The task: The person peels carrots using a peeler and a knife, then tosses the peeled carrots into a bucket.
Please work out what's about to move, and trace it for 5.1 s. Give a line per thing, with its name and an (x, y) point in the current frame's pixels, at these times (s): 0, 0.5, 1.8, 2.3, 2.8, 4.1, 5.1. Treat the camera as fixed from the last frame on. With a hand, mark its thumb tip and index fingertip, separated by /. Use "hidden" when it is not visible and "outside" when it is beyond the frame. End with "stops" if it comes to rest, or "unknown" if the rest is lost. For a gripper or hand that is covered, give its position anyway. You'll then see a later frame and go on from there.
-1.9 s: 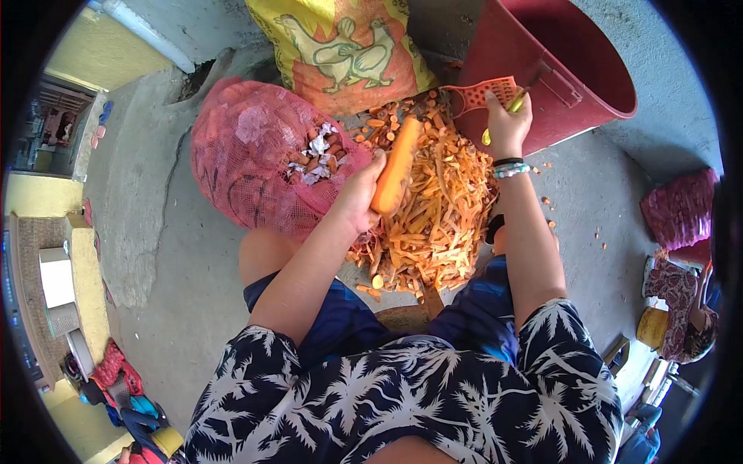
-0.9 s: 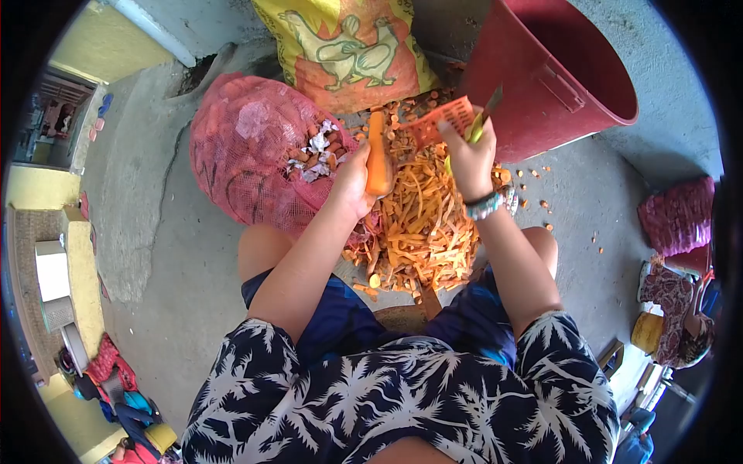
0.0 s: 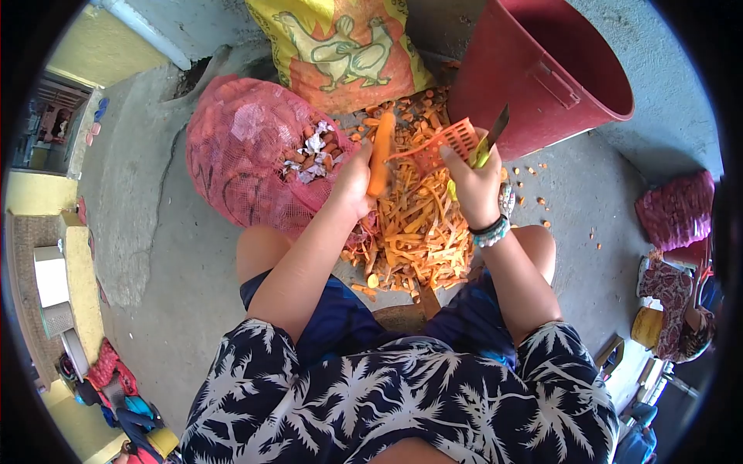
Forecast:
long carrot: (381, 154) (382, 157) (388, 158) (389, 166) (394, 165) (573, 10) hidden
orange plastic peeler: (439, 147) (419, 137) (464, 100) (479, 100) (429, 130) (472, 161) (445, 167)
green-handled knife: (484, 145) (456, 128) (504, 111) (520, 111) (466, 125) (471, 134) (434, 138)
left hand: (367, 140)/(390, 149) (363, 147)/(383, 144) (365, 140)/(397, 150) (394, 183)/(402, 160) (398, 202)/(399, 160) (560, 46)/outside (328, 211)/(315, 217)
right hand: (445, 147)/(457, 134) (429, 133)/(440, 117) (472, 99)/(482, 96) (486, 98)/(498, 92) (437, 128)/(451, 110) (479, 146)/(476, 132) (452, 151)/(446, 139)

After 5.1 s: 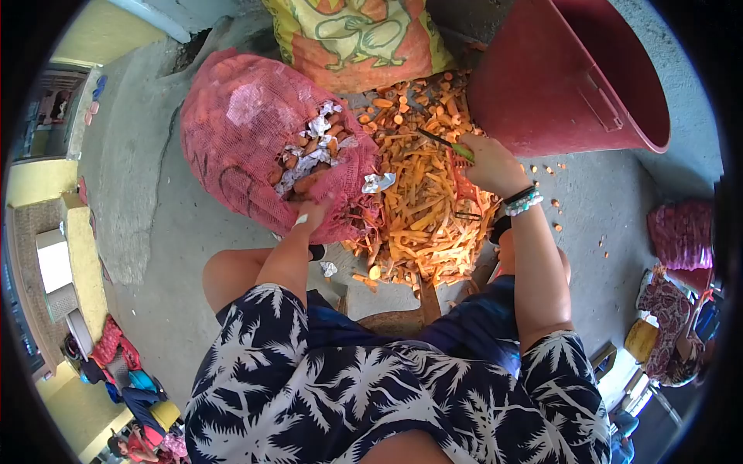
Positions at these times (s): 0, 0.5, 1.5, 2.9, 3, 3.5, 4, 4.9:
tapered carrot: hidden hidden (337, 166) (375, 142) (380, 139) (377, 142) (411, 172) (385, 148)
orange plastic peeler: (463, 182) (464, 186) (461, 161) (435, 139) (435, 138) (445, 131) (478, 103) (479, 103)
green-handled knife: (454, 147) (451, 154) (478, 143) (484, 143) (482, 140) (498, 138) (517, 112) (525, 117)
left hand: (331, 204)/(316, 207) (311, 176)/(308, 175) (322, 151)/(348, 152) (360, 126)/(383, 125) (368, 128)/(391, 129) (361, 125)/(386, 125) (393, 143)/(416, 142) (370, 129)/(398, 130)
right hand: (473, 166)/(468, 149) (465, 171)/(464, 154) (465, 158)/(476, 138) (438, 139)/(454, 124) (434, 142)/(452, 119) (448, 132)/(466, 118) (480, 100)/(498, 90) (485, 100)/(504, 95)

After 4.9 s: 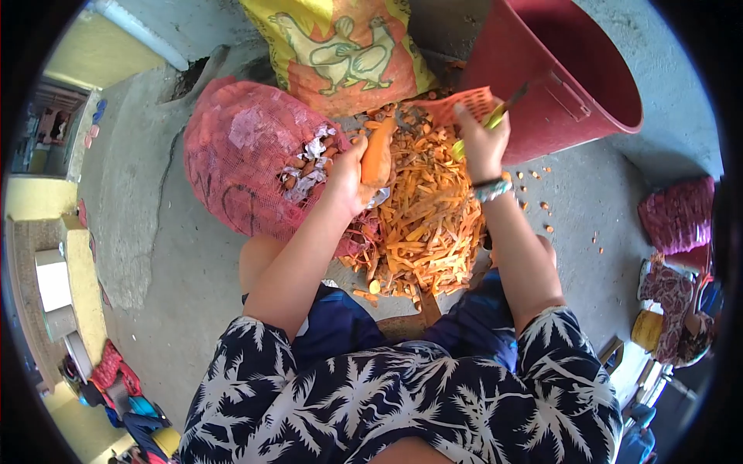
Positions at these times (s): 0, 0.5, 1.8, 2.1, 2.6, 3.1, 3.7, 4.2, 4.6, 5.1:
tapered carrot: (377, 154) (394, 165) (372, 147) (391, 168) (368, 148) (379, 159) (397, 177) (380, 150) (401, 173) (375, 152)
orange plastic peeler: (455, 108) (436, 121) (418, 137) (435, 115) (420, 141) (474, 100) (449, 108) (425, 141) (481, 102) (420, 180)
green-handled knife: (496, 115) (476, 118) (460, 140) (475, 110) (461, 142) (510, 112) (481, 109) (462, 141) (517, 109) (425, 159)
left hand: (364, 138)/(387, 138) (375, 138)/(394, 142) (360, 133)/(379, 132) (378, 146)/(396, 148) (361, 138)/(379, 135) (371, 140)/(391, 146) (384, 151)/(400, 158) (367, 135)/(388, 135) (410, 172)/(417, 169) (376, 169)/(362, 157)
right hand: (460, 104)/(476, 99) (439, 120)/(453, 106) (420, 136)/(434, 122) (438, 112)/(452, 98) (422, 140)/(435, 129) (476, 99)/(490, 95) (451, 107)/(462, 97) (425, 142)/(441, 130) (485, 98)/(495, 96) (421, 185)/(420, 154)

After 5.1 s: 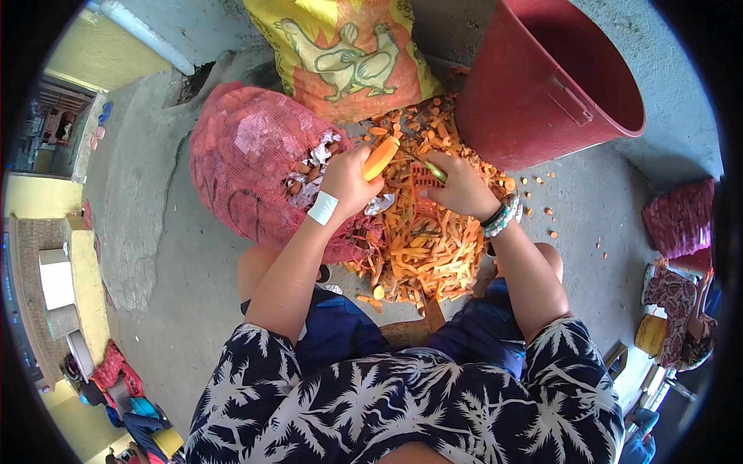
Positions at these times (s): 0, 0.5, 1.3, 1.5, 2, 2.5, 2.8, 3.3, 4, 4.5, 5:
tapered carrot: (380, 159) (390, 163) (391, 159) (387, 172) (379, 155) (390, 162) (411, 191) (372, 176) hidden hidden hidden
orange plastic peeler: (424, 187) (421, 185) (402, 195) (408, 193) (415, 192) (420, 200) (444, 207) (459, 144) (471, 200) (455, 182) (446, 191)
green-handled knife: (428, 166) (428, 165) (425, 162) (413, 171) (412, 168) (415, 171) (441, 158) (482, 138) (477, 176) (459, 159) (450, 171)
left hand: (380, 175)/(367, 163) (388, 181)/(383, 163) (386, 160)/(376, 147) (389, 192)/(389, 167) (407, 177)/(390, 153) (418, 176)/(401, 166) (435, 219)/(408, 195) (383, 188)/(360, 158) (519, 109)/(482, 51) (326, 211)/(315, 211) (319, 167)/(306, 165)
right hand: (425, 192)/(424, 161) (425, 189)/(425, 161) (401, 193)/(401, 181) (407, 194)/(407, 171) (420, 184)/(423, 168) (418, 179)/(417, 163) (438, 185)/(443, 182) (462, 145)/(472, 131) (475, 193)/(481, 173) (459, 175)/(464, 160) (453, 183)/(456, 168)

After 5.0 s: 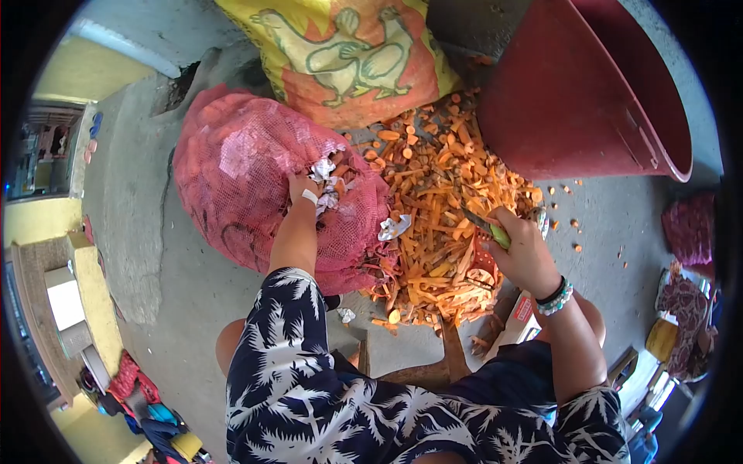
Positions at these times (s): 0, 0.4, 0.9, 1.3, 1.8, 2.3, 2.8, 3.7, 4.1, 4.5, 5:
short carrot: hidden (329, 200) (421, 297) (398, 275) (435, 280) (419, 264) (428, 275) (421, 278) (434, 315) (433, 307) (415, 287)
orange plastic peeler: (484, 256) (481, 272) (458, 320) (455, 290) (436, 307) (528, 222) (500, 221) (535, 183) (547, 200) (546, 201) (473, 261)
green-handled knife: (491, 229) (485, 238) (471, 298) (456, 263) (469, 257) (562, 230) (546, 219) (571, 194) (587, 211) (579, 212) (523, 252)
left hand: (321, 186)/(306, 183) (332, 201)/(332, 199) (416, 323)/(398, 308) (426, 289)/(407, 269) (423, 310)/(417, 275) (430, 301)/(426, 275) (424, 305)/(412, 284) (421, 311)/(410, 289) (424, 316)/(436, 312) (411, 301)/(439, 310) (371, 263)/(416, 267)
right hand: (494, 245)/(499, 227) (487, 261)/(490, 235) (465, 323)/(470, 296) (461, 283)/(464, 262) (446, 297)/(442, 282) (527, 228)/(542, 211) (501, 229)/(517, 202) (542, 178)/(552, 171) (549, 199)/(561, 191) (551, 201)/(562, 197) (477, 262)/(494, 239)

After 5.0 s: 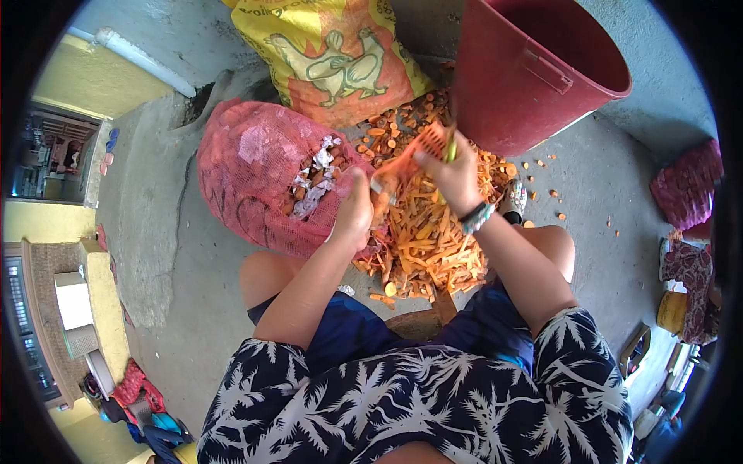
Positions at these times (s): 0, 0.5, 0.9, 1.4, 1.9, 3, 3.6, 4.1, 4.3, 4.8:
short carrot: (382, 193) (376, 178) (384, 186) (366, 186) (385, 175) (392, 181) (379, 182) (389, 185) (393, 186) (396, 188)
orange plastic peeler: (414, 155) (411, 171) (449, 124) (423, 156) (407, 170) (420, 142) (421, 148) (452, 112) (439, 128) (432, 129)
green-handled knife: (450, 145) (451, 166) (485, 123) (466, 152) (442, 156) (458, 131) (457, 145) (497, 112) (486, 109) (472, 115)
left hand: (347, 169)/(383, 182) (353, 168)/(376, 178) (364, 172)/(387, 191) (350, 171)/(375, 173) (361, 159)/(394, 164) (402, 207)/(400, 177) (372, 165)/(392, 174) (402, 209)/(396, 172) (405, 207)/(402, 178) (414, 214)/(401, 200)
right hand: (416, 154)/(427, 140) (414, 175)/(425, 158) (450, 124)/(461, 117) (429, 155)/(443, 129) (410, 172)/(417, 153) (426, 138)/(435, 124) (420, 152)/(432, 139) (458, 109)/(469, 98) (452, 117)/(456, 102) (437, 129)/(447, 113)

